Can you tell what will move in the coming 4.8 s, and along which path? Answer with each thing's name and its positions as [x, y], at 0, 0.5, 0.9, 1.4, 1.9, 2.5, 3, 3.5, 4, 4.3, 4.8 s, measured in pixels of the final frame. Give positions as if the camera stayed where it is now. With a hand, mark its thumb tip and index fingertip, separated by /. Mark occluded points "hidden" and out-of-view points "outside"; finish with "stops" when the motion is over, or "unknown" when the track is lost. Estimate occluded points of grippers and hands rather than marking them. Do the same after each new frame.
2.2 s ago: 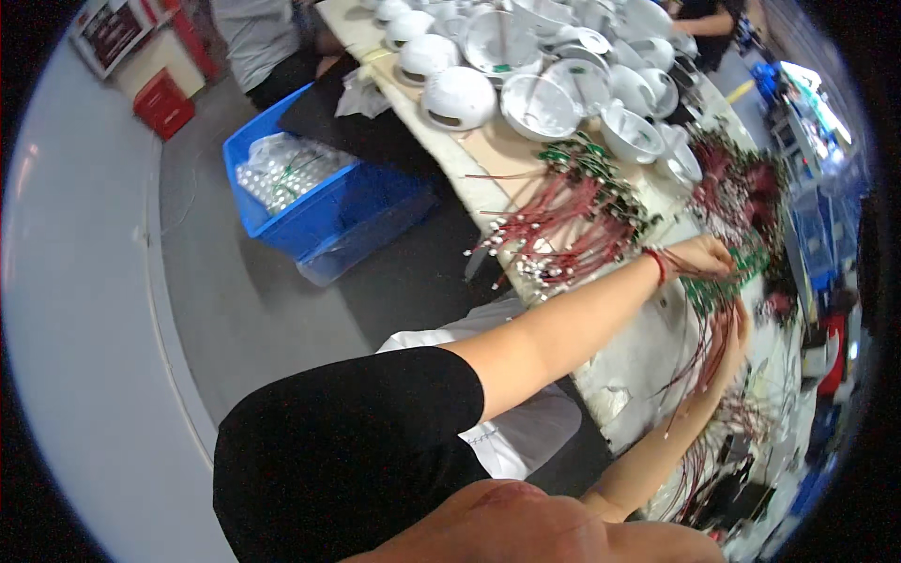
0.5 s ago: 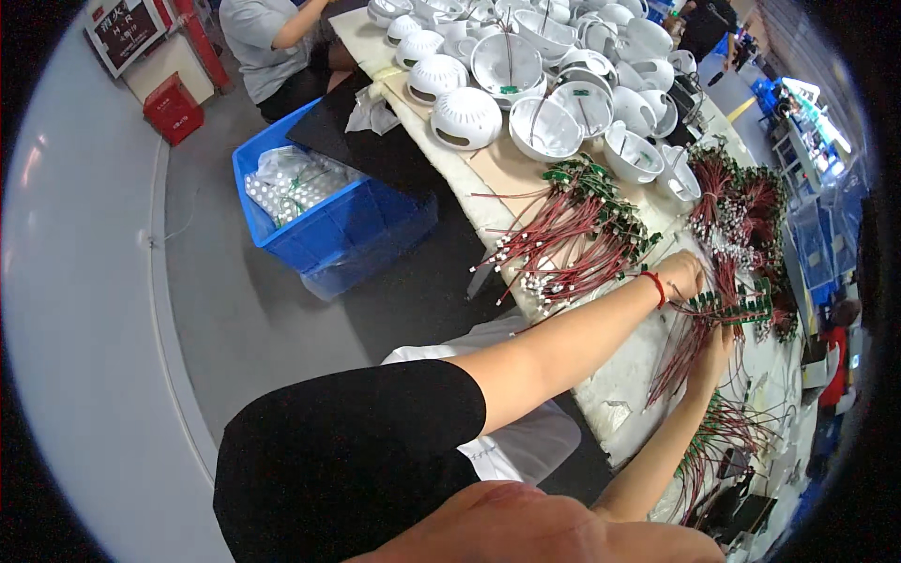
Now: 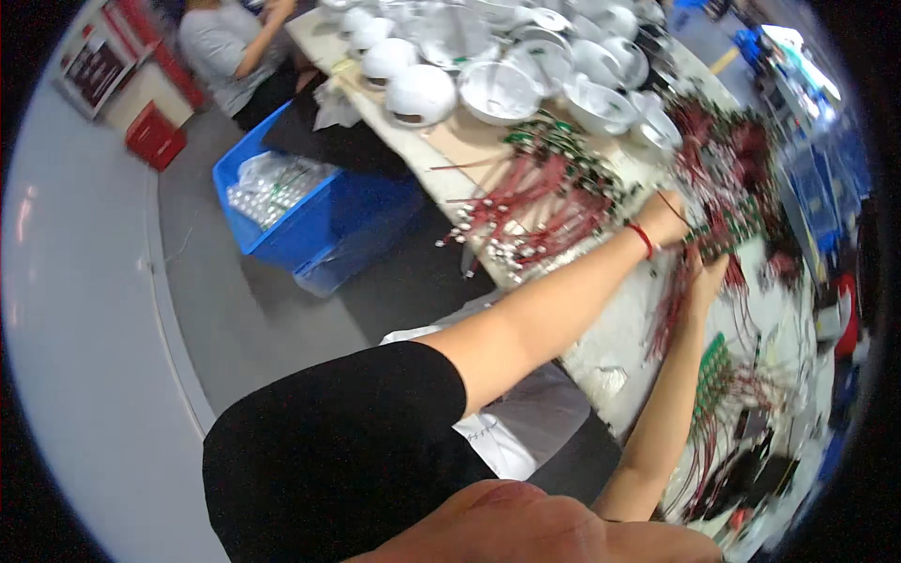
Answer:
green circuit board panel with edge strip: [729, 229] [719, 221] [719, 223] [702, 212] [711, 232] [702, 229] [713, 247] [713, 250] [713, 251] [715, 259] [715, 265]
bunch of small circuit boards with red wires: hidden hidden hidden hidden hidden hidden hidden [682, 219] [668, 206] [665, 192] [698, 242]
left hand: [685, 227]/[677, 228] [680, 221]/[676, 219] [690, 219]/[695, 218] [703, 194]/[701, 186] [716, 221]/[714, 211] [716, 171]/[719, 181] [741, 220]/[740, 223] [716, 186]/[722, 196] [692, 185]/[694, 178] [674, 157]/[677, 150] [714, 251]/[720, 236]
right hand: [692, 243]/[709, 235] [691, 243]/[701, 240] [690, 246]/[701, 234] [683, 242]/[684, 225] [720, 241]/[721, 233] [715, 240]/[711, 228] [736, 242]/[738, 238] [745, 243]/[735, 243] [751, 249]/[730, 246] [760, 271]/[741, 255] [765, 259]/[746, 244]

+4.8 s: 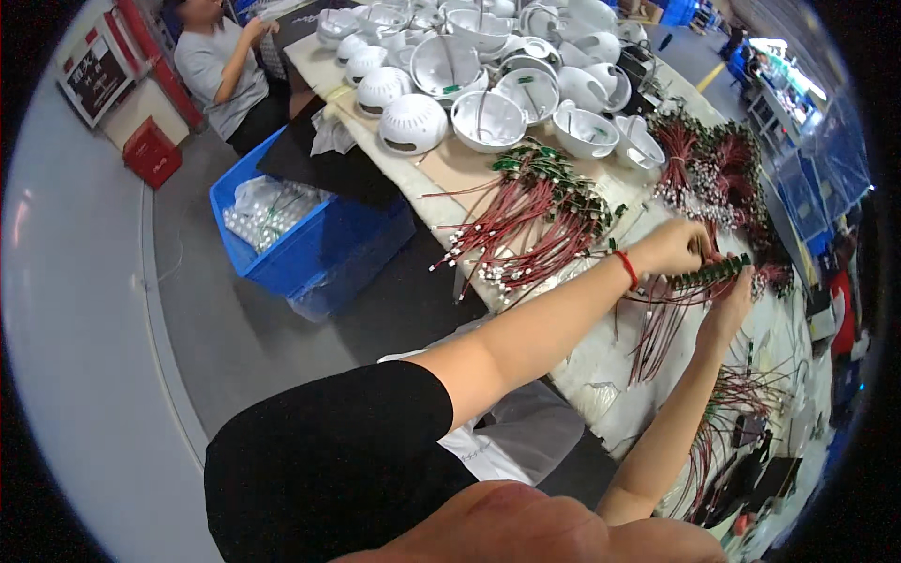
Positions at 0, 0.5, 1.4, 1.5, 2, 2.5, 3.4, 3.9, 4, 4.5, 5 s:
green circuit board panel with edge strip: [701, 277] [700, 253] [696, 244] [697, 246] [698, 247] [696, 244] [694, 244] [692, 253] [692, 247] [699, 261] [694, 256]
bunch of small circuit boards with red wires: [683, 256] [658, 246] [647, 245] [647, 247] [645, 245] [638, 242] [639, 248] [650, 258] [650, 256] [658, 275] [644, 272]
left hand: [699, 264]/[704, 249] [673, 250]/[680, 239] [672, 241]/[671, 232] [670, 247]/[672, 236] [667, 243]/[670, 234] [649, 229]/[650, 222] [657, 256]/[659, 243] [664, 257]/[664, 249] [665, 254]/[665, 246] [667, 267]/[664, 260] [657, 262]/[659, 254]
right hand: [750, 267]/[731, 254] [705, 266]/[715, 249] [684, 262]/[682, 262] [684, 262]/[681, 260] [680, 258]/[679, 256] [678, 259]/[681, 252] [676, 257]/[671, 252] [676, 263]/[686, 262] [672, 262]/[682, 257] [676, 274]/[683, 270] [672, 277]/[678, 273]

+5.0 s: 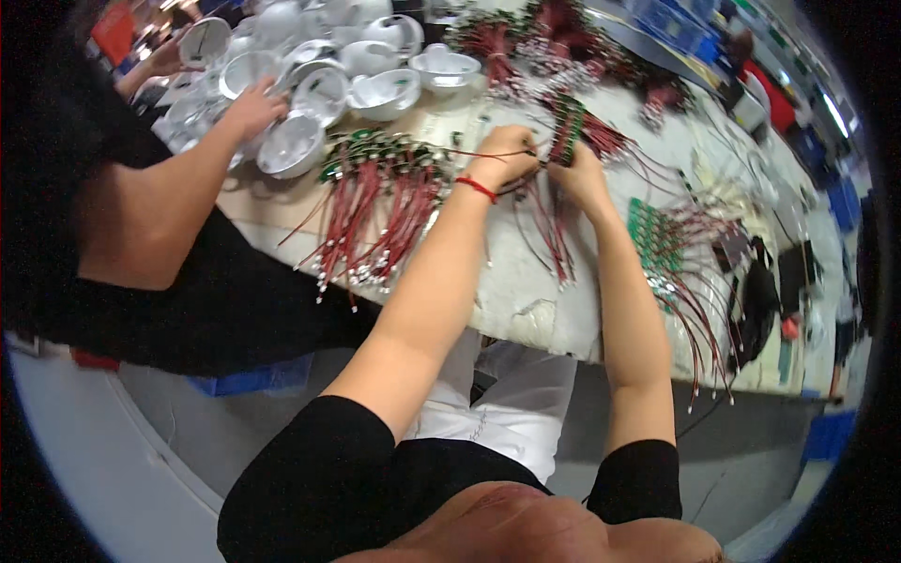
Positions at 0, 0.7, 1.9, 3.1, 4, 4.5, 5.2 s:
green circuit board panel with edge strip: [566, 131] [581, 128] [584, 123] [541, 111] [551, 155] [560, 147] [557, 151]
bunch of small circuit boards with red wires: [527, 176] [508, 164] [354, 123] hidden hidden hidden hidden
left hand: [532, 159]/[531, 151] [527, 148]/[527, 141] [375, 46]/[377, 33] [539, 89]/[531, 82] [555, 106]/[554, 90] [567, 112]/[567, 102] [549, 100]/[552, 93]
right hand: [554, 163]/[560, 156] [540, 155]/[547, 150] [528, 147]/[530, 141] [529, 153]/[518, 136] [568, 112]/[567, 105] [580, 115]/[576, 115] [583, 114]/[579, 112]

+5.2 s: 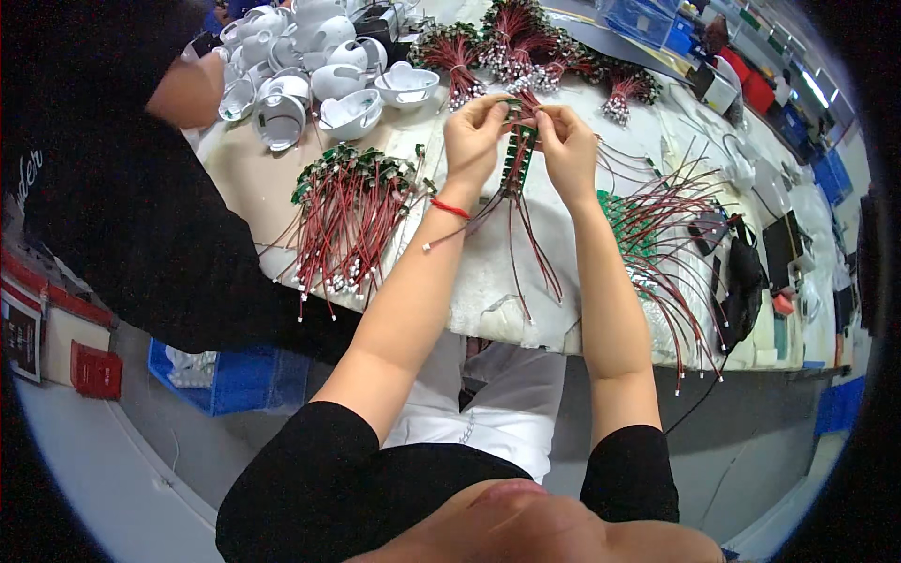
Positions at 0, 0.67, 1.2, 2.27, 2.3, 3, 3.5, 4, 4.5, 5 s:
green circuit board panel with edge strip: [518, 152] [515, 153] [528, 138] [526, 142] [525, 142] [524, 141] [523, 142] [529, 140] [517, 138] [517, 132]
bunch of small circuit boards with red wires: hidden [473, 130] [485, 151] [490, 159] [488, 159] [491, 167] [493, 169] [497, 169] [502, 176] [501, 179]
left hand: [504, 104]/[508, 97] [473, 104]/[477, 97] [512, 110]/[517, 115] [510, 122]/[510, 114] [507, 122]/[507, 112] [512, 119]/[514, 119] [510, 134]/[506, 130] [512, 131]/[509, 129] [519, 157]/[515, 145] [511, 153]/[501, 145]
right hand: [540, 114]/[538, 112] [521, 141]/[521, 140] [533, 134]/[533, 130] [543, 124]/[542, 119] [543, 125]/[541, 119] [530, 139]/[528, 132] [530, 140]/[531, 134] [533, 139]/[534, 137] [527, 154]/[528, 148] [522, 153]/[524, 149]

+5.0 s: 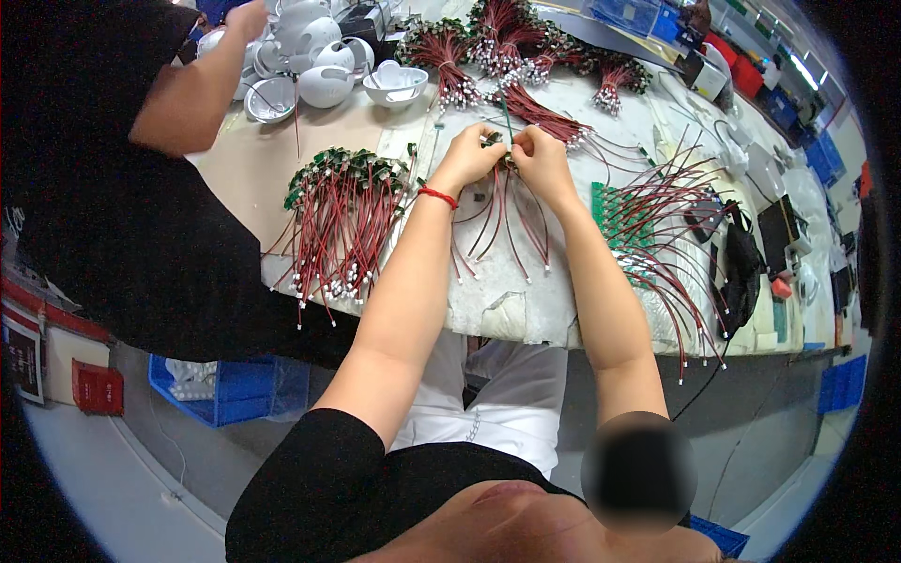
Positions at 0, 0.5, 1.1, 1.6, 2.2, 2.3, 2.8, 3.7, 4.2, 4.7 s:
green circuit board panel with edge strip: [508, 127] [506, 126] [517, 119] [519, 99] [570, 81] [572, 85] [551, 87] [512, 91] [490, 96] [474, 103]
bunch of small circuit boards with red wires: [494, 175] [499, 181] [499, 174] [492, 168] [449, 152] [440, 149] [381, 169] hidden hidden hidden
left hand: [503, 148]/[493, 140] [506, 162]/[496, 154] [505, 149]/[502, 143] [502, 134]/[506, 132] [446, 103]/[452, 100] [435, 98]/[439, 94] [384, 138]/[393, 133] [431, 214]/[446, 208] [409, 260]/[393, 259] [591, 168]/[595, 162]
right hand: [515, 147]/[516, 143] [520, 156]/[521, 151] [517, 149]/[518, 140] [514, 141]/[515, 135] [537, 113]/[539, 110] [537, 115]/[540, 111] [520, 124]/[523, 120] [497, 133]/[498, 129] [485, 140]/[486, 136] [470, 156]/[469, 145]

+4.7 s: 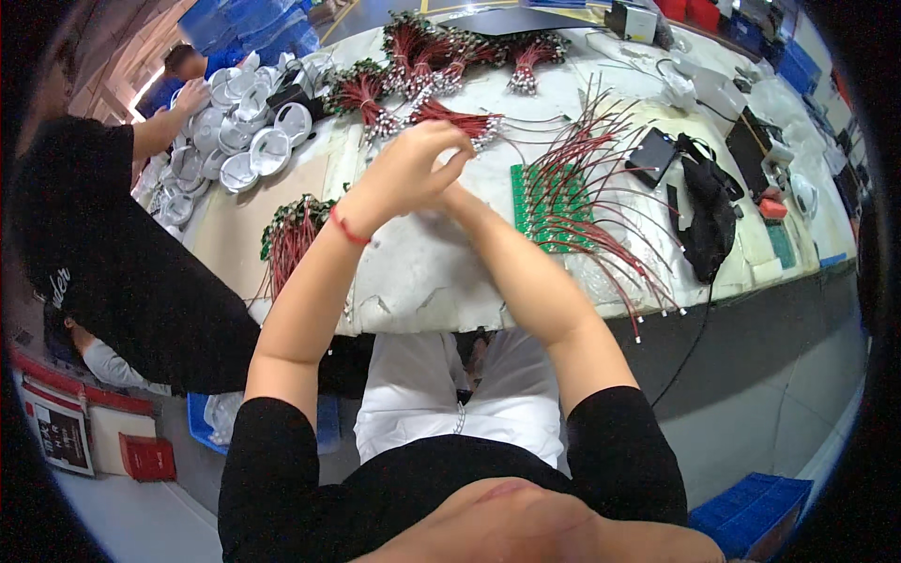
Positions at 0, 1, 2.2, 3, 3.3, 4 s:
green circuit board panel with edge strip: [377, 136] [351, 162] hidden hidden [446, 64] [443, 77]
single small circuit board with red wire: hidden hidden [411, 116] [394, 126] [398, 125] [414, 148]
left hand: [464, 157]/[469, 150] [520, 39]/[520, 34] [407, 131]/[421, 136] [395, 136]/[410, 140] [398, 136]/[413, 141] [421, 140]/[424, 143]
right hand: [390, 181]/[388, 172] [386, 187]/[385, 175] [480, 130]/[491, 120] [487, 120]/[489, 120] [467, 90]/[469, 85] [460, 108]/[455, 97]

